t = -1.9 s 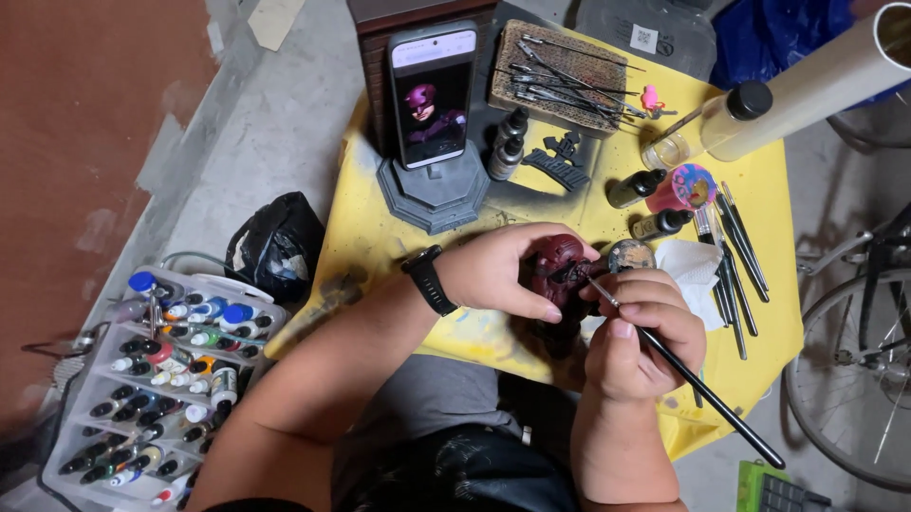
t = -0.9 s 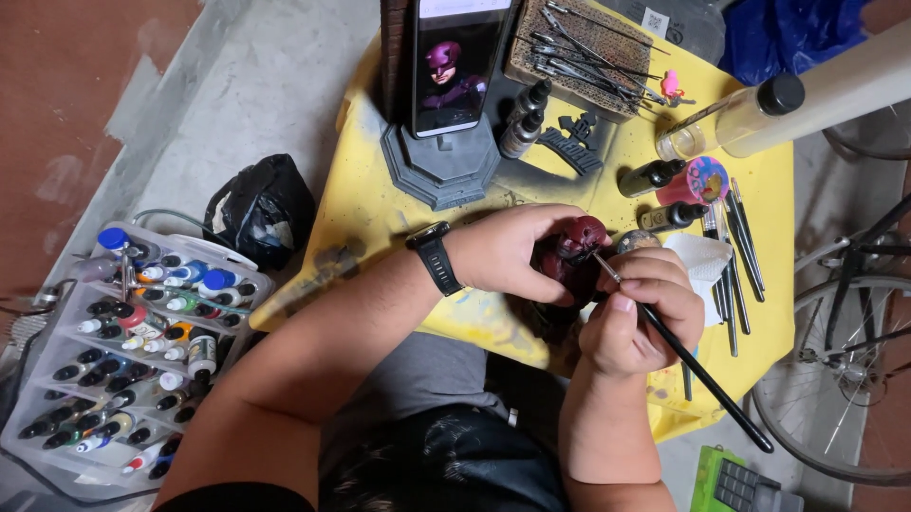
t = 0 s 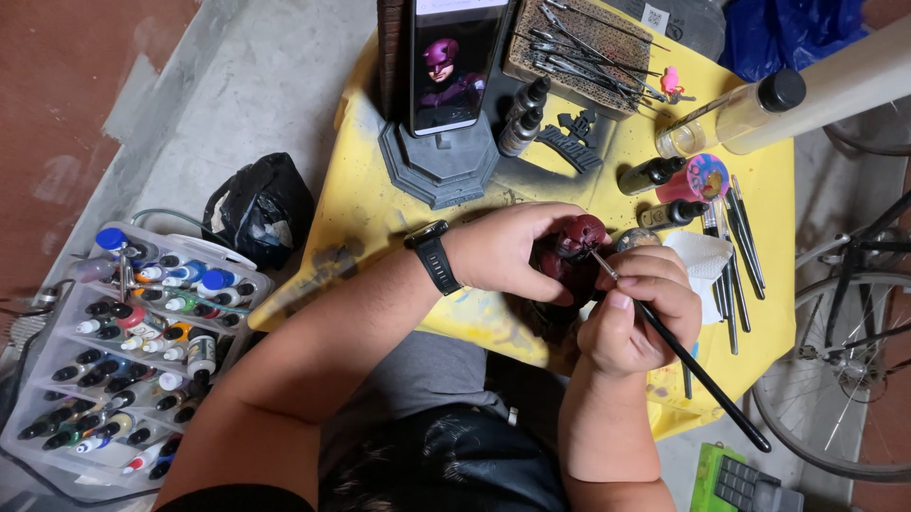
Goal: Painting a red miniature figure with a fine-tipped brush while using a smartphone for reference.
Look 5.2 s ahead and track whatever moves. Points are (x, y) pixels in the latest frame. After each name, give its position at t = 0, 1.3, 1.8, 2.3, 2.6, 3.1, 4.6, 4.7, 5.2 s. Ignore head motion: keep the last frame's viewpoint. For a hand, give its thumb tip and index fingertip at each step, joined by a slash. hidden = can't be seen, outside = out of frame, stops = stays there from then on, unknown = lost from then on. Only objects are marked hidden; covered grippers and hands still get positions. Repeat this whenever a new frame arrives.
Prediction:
long black fine-tipped paintbrush: (679, 350) (682, 353) (683, 354) (686, 354) (682, 352) (684, 353) (683, 352) (684, 352) (724, 350)
right hand: (614, 289)/(623, 287) (618, 290)/(624, 290) (619, 290)/(627, 291) (619, 294)/(628, 293) (618, 292)/(626, 292) (620, 294)/(629, 292) (616, 292)/(625, 290) (620, 294)/(627, 292) (652, 305)/(659, 303)

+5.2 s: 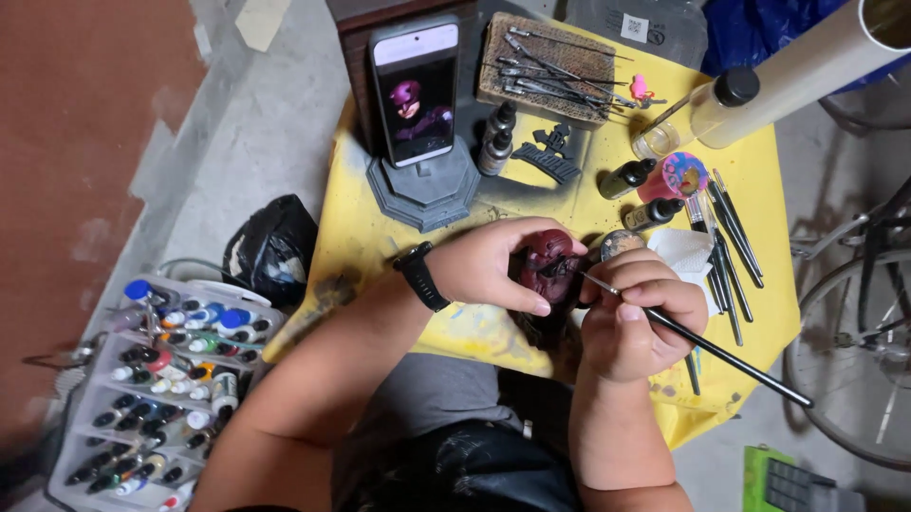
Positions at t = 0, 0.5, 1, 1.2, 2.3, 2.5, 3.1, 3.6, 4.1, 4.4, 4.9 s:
dark red miniature figure: (549, 276) (551, 280) (550, 279) (550, 281) (541, 404) (547, 431) (559, 469) (557, 461) (554, 452) (546, 441) (548, 433)
long black fine-tipped paintbrush: (695, 338) (692, 344) (682, 343) (686, 345) (744, 435) (747, 443) (741, 499) outside (749, 493) (733, 470) (738, 472)
left hand: (551, 308)/(580, 251) (551, 311)/(585, 250) (548, 314)/(584, 250) (547, 316)/(583, 252) (543, 412)/(567, 344) (550, 446)/(562, 374) (565, 492)/(574, 416) (563, 485)/(577, 407) (562, 474)/(569, 409) (554, 460)/(565, 402) (552, 457)/(573, 385)
right hand: (622, 302)/(631, 300) (628, 311)/(627, 300) (620, 306)/(615, 298) (622, 308)/(619, 295) (693, 403)/(671, 390) (689, 418)/(670, 405) (684, 467)/(666, 447) (698, 487)/(679, 465) (686, 456)/(671, 438) (673, 435)/(658, 421) (675, 435)/(663, 422)

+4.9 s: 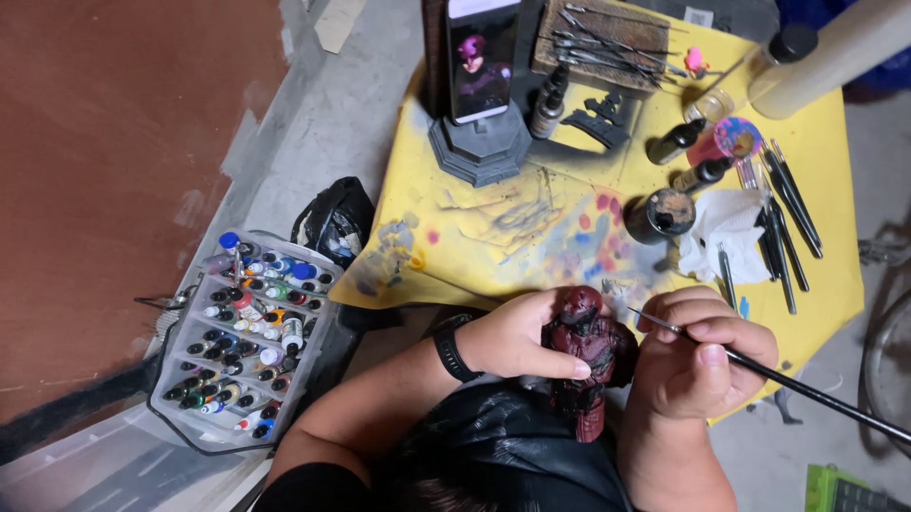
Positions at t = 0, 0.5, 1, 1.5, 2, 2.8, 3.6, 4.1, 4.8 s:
dark red miniature figure: (585, 353) (582, 361) (581, 363) (580, 363) (586, 362) (583, 338) (575, 328) (592, 305) (624, 290)
long black fine-tipped paintbrush: (772, 374) (766, 402) (769, 406) (768, 407) (753, 422) (777, 285) (751, 269) (799, 402) (684, 448)
left hand: (588, 372)/(612, 312) (582, 389)/(605, 327) (579, 392)/(606, 332) (578, 391)/(606, 334) (590, 386)/(613, 328) (580, 367)/(597, 299) (574, 360)/(581, 288) (604, 341)/(591, 272) (631, 317)/(603, 256)
right hand: (709, 342)/(698, 336) (693, 376)/(678, 362) (693, 378)/(677, 364) (690, 379)/(674, 365) (668, 390)/(662, 377) (723, 250)/(721, 248) (707, 245)/(701, 239) (738, 367)/(739, 352) (637, 396)/(649, 384)

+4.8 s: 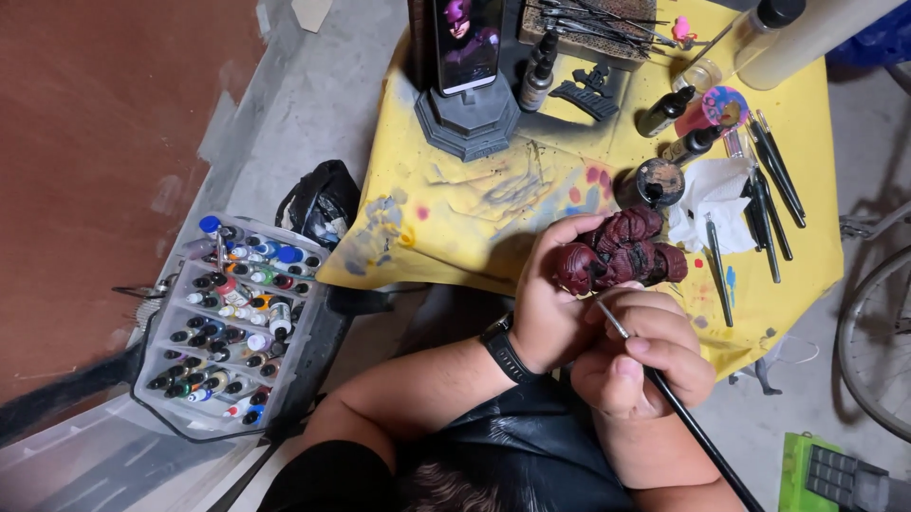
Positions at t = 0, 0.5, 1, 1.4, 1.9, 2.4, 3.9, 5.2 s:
right hand: (631, 358)/(642, 347) (628, 351)/(633, 339) (621, 341)/(626, 331) (617, 338)/(624, 327) (616, 337)/(622, 328) (613, 335)/(619, 326) (620, 343)/(623, 330) (618, 334)/(620, 323)

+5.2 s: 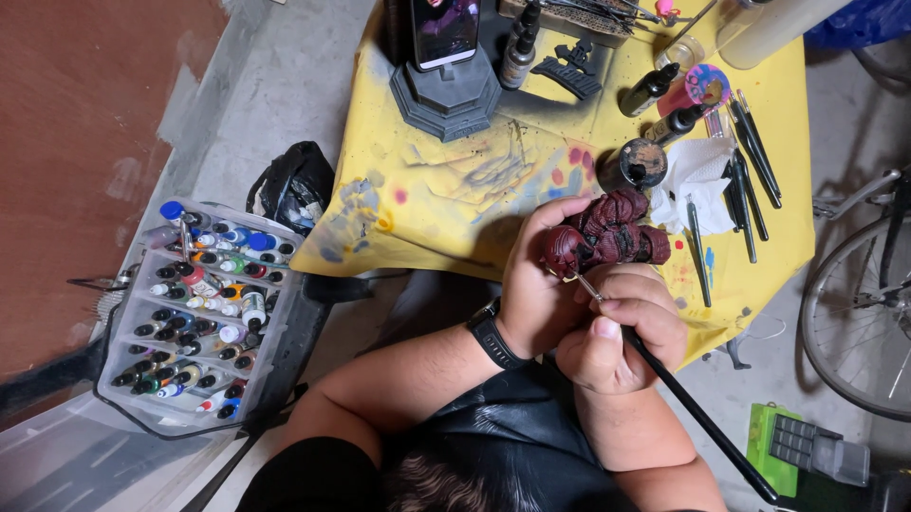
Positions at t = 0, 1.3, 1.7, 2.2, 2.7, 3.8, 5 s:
dark red miniature figure: (604, 239) (605, 238) (594, 230) (593, 218) (570, 192) (550, 172) (569, 198)
long black fine-tipped paintbrush: (676, 388) (695, 380) (744, 385) (769, 390) (791, 354) (720, 200) (762, 292)
left hand: (611, 268)/(580, 205) (614, 269)/(586, 198) (616, 253)/(592, 202) (611, 239)/(581, 200) (588, 220)/(558, 151) (560, 200)/(543, 142) (567, 236)/(576, 164)
right hand: (604, 320)/(606, 309) (637, 329)/(634, 317) (682, 329)/(685, 320) (708, 331)/(714, 328) (730, 307)/(734, 300) (673, 187)/(670, 180) (697, 264)/(696, 250)

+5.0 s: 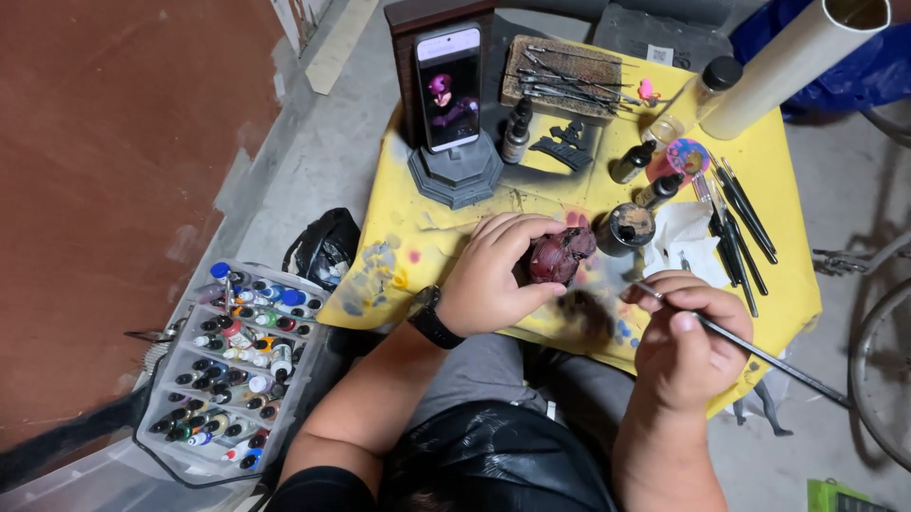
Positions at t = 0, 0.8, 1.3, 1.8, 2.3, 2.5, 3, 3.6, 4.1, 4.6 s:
dark red miniature figure: (558, 257) (562, 329) (560, 332) (557, 340) (566, 346) stops
long black fine-tipped paintbrush: (737, 341) (734, 379) (735, 388) (729, 405) (733, 434) (743, 436) (748, 438) (748, 399) (757, 405) (764, 419)
left hand: (559, 291)/(561, 229) (563, 362)/(595, 297) (560, 368)/(591, 307) (560, 372)/(587, 307) (559, 378)/(590, 319) (558, 381)/(589, 327) (558, 379)/(584, 329) (558, 375)/(584, 322) (556, 378)/(583, 328) (558, 380)/(583, 331)
right hand: (676, 316)/(675, 302) (680, 356)/(678, 346) (677, 361)/(686, 347) (665, 371)/(673, 353) (656, 389)/(661, 381) (663, 392)/(665, 383) (646, 388)/(651, 376) (666, 359)/(661, 351) (669, 367)/(664, 359) (662, 382)/(659, 374)

